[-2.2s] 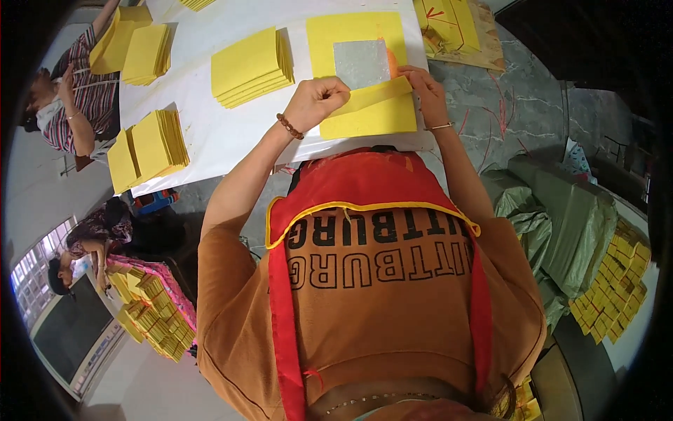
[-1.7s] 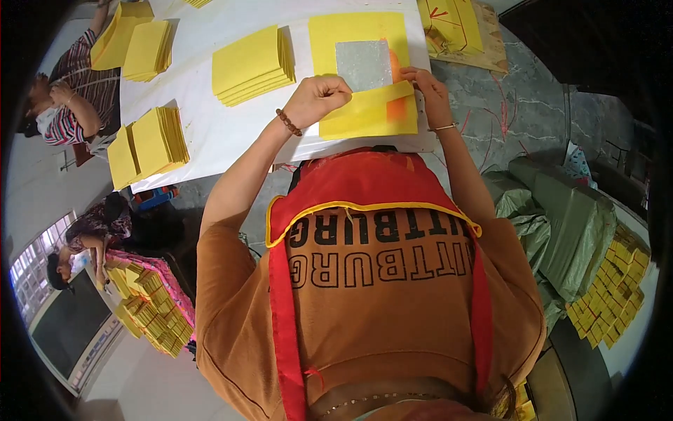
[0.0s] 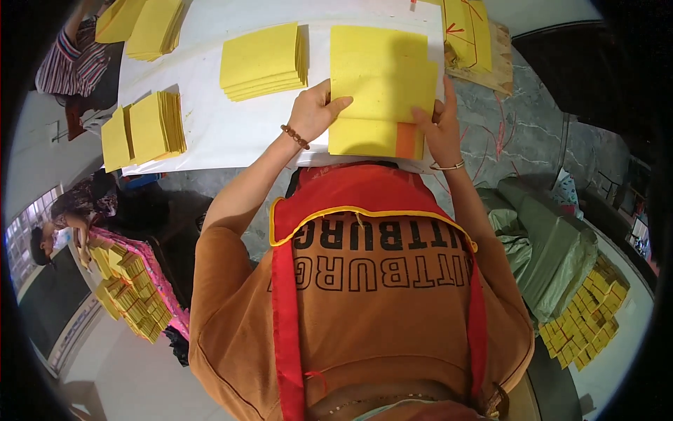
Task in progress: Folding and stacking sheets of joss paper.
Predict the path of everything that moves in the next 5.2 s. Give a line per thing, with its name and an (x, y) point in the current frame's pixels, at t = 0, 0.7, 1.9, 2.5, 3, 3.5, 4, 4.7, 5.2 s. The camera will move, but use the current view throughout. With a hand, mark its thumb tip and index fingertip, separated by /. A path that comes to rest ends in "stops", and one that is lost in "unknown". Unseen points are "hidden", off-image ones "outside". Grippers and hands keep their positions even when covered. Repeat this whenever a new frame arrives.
yellow joss paper sheets with silver foil: (382, 91) (379, 86) (381, 91) (383, 85) (261, 56) (265, 54) (262, 52) stops
left hand: (349, 101)/(345, 95) (350, 93)/(340, 79) (396, 122)/(405, 87) (390, 110)/(402, 87) (255, 66)/(272, 45) (269, 83)/(280, 53) (266, 82)/(276, 46) (352, 154)/(365, 124) (355, 136)/(353, 133)
right hand: (416, 106)/(425, 84) (414, 95)/(421, 79) (388, 137)/(406, 108) (411, 127)/(431, 93) (408, 127)/(424, 98) (409, 128)/(413, 104) (411, 124)/(416, 104) (427, 116)/(420, 104) (425, 115)/(418, 107)

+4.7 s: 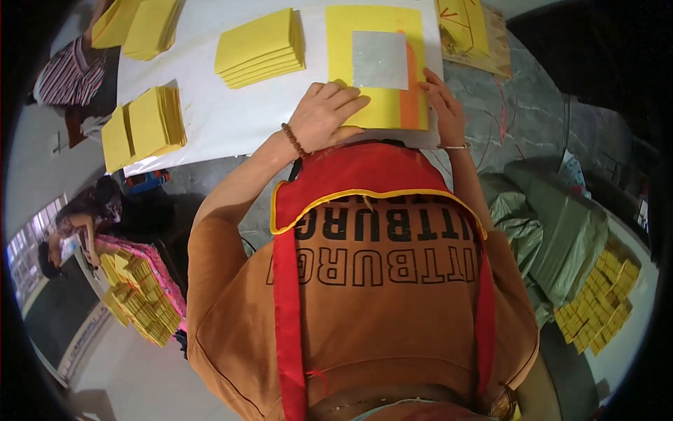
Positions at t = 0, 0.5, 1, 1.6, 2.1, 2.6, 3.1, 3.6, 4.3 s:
yellow joss paper sheets with silver foil: (377, 63) (380, 62) (379, 61) (379, 61) (379, 60) (378, 63) (380, 62) (383, 95) (379, 75)
left hand: (356, 131)/(367, 100) (358, 111)/(356, 109) (355, 108)/(355, 107) (358, 105)/(359, 106) (360, 102)/(357, 105) (362, 121)/(363, 102) (339, 88)/(345, 53) (339, 110)/(361, 93) (348, 82)/(345, 74)
right hand: (429, 90)/(421, 80) (427, 90)/(419, 83) (427, 89)/(418, 81) (433, 88)/(420, 82) (432, 91)/(418, 84) (413, 103)/(414, 82) (415, 102)/(417, 82) (419, 115)/(417, 101) (409, 92)/(422, 67)

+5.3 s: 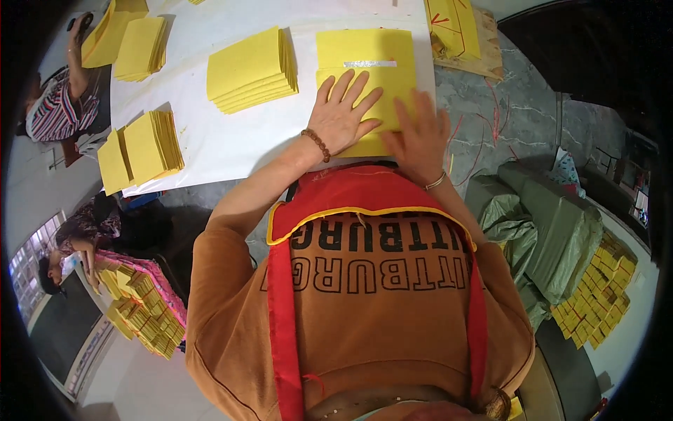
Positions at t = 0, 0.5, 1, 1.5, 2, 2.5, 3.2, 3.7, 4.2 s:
yellow joss paper sheets with silver foil: (370, 101) (365, 97) (259, 41) (254, 66) (250, 61) (243, 61) stops
left hand: (376, 121)/(380, 90) (371, 130)/(381, 101) (240, 60)/(255, 33) (254, 91)/(263, 65) (252, 92)/(260, 57) (358, 153)/(371, 122) (358, 137)/(356, 133) (354, 121)/(354, 123) (344, 137)/(354, 114)
right hand: (391, 126)/(408, 97) (382, 137)/(392, 106) (450, 101)/(434, 90) (429, 109)/(419, 102) (423, 108)/(419, 97) (413, 111)/(410, 101) (415, 107)/(410, 99) (423, 109)/(411, 101) (407, 121)/(406, 113)

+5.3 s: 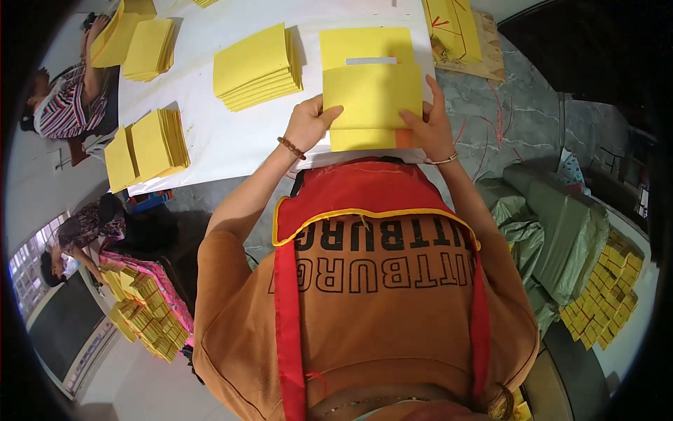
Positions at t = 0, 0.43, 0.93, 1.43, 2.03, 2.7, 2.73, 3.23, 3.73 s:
yellow joss paper sheets with silver foil: (371, 97) (371, 96) (370, 97) (372, 95) (243, 44) (259, 65) (259, 64) (245, 55) (245, 55)
left hand: (339, 107)/(339, 109) (338, 101)/(330, 93) (381, 121)/(387, 93) (381, 128)/(389, 99) (242, 59)/(251, 32) (266, 92)/(269, 63) (266, 92)/(269, 62) (295, 89)/(306, 57) (371, 137)/(373, 126)
right hand: (404, 111)/(417, 82) (401, 107)/(416, 82) (399, 110)/(413, 86) (398, 132)/(404, 104) (438, 95)/(427, 80) (427, 103)/(417, 94) (425, 102)/(416, 94) (425, 106)/(423, 97) (421, 102)/(415, 92)

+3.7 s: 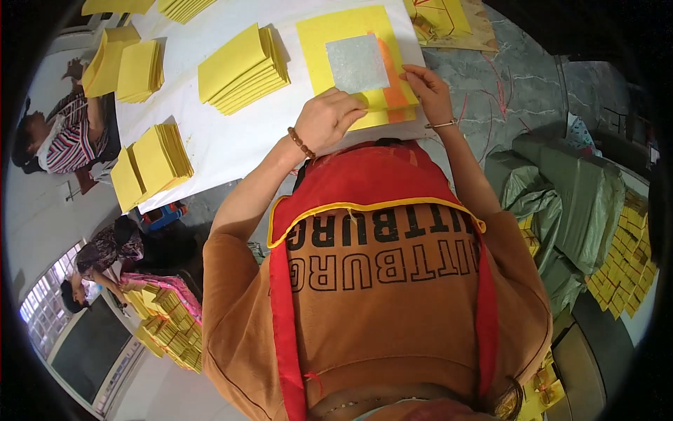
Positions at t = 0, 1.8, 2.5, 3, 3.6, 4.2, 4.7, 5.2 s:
yellow joss paper sheets with silver foil: (354, 64) (357, 61) (363, 85) (358, 78) (357, 79) (360, 79) (232, 42) (239, 62)
left hand: (362, 117)/(363, 106) (342, 114)/(347, 93) (327, 98)/(325, 97) (325, 90)/(322, 82) (376, 96)/(373, 64) (374, 106)/(376, 77) (231, 64)/(234, 33) (251, 84)/(246, 62)
right hand: (409, 76)/(402, 68) (402, 94)/(402, 83) (397, 105)/(392, 88) (392, 86)/(396, 63) (390, 92)/(394, 71) (394, 113)/(391, 85) (408, 80)/(403, 67) (397, 81)/(393, 72)

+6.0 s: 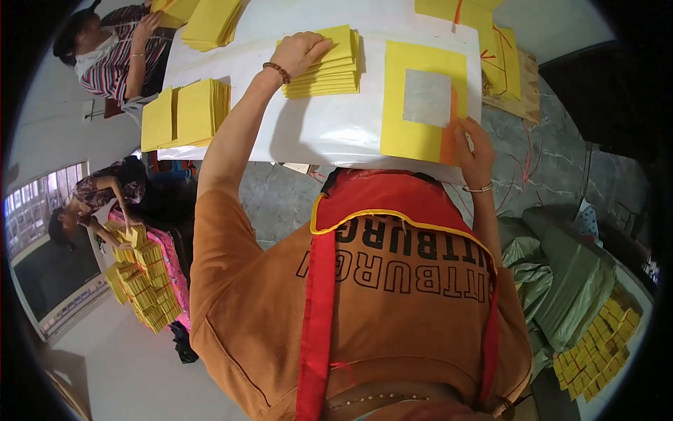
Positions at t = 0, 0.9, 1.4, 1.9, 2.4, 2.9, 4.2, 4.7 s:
yellow joss paper sheets with silver foil: (425, 100) (422, 96) (424, 94) (419, 131) (422, 106) (422, 104) (421, 92) (312, 50)
left hand: (329, 42)/(318, 49) (415, 134)/(415, 128) (396, 143)/(414, 119) (379, 140)/(395, 133) (390, 108)/(387, 90) (395, 98)/(389, 63) (417, 113)/(434, 88) (315, 64)/(322, 47)
right hand: (460, 132)/(461, 122) (464, 130)/(457, 120) (451, 137)/(455, 128) (448, 158)/(443, 146) (447, 123)/(456, 109) (445, 122)/(454, 105) (491, 105)/(480, 91) (352, 34)/(352, 35)

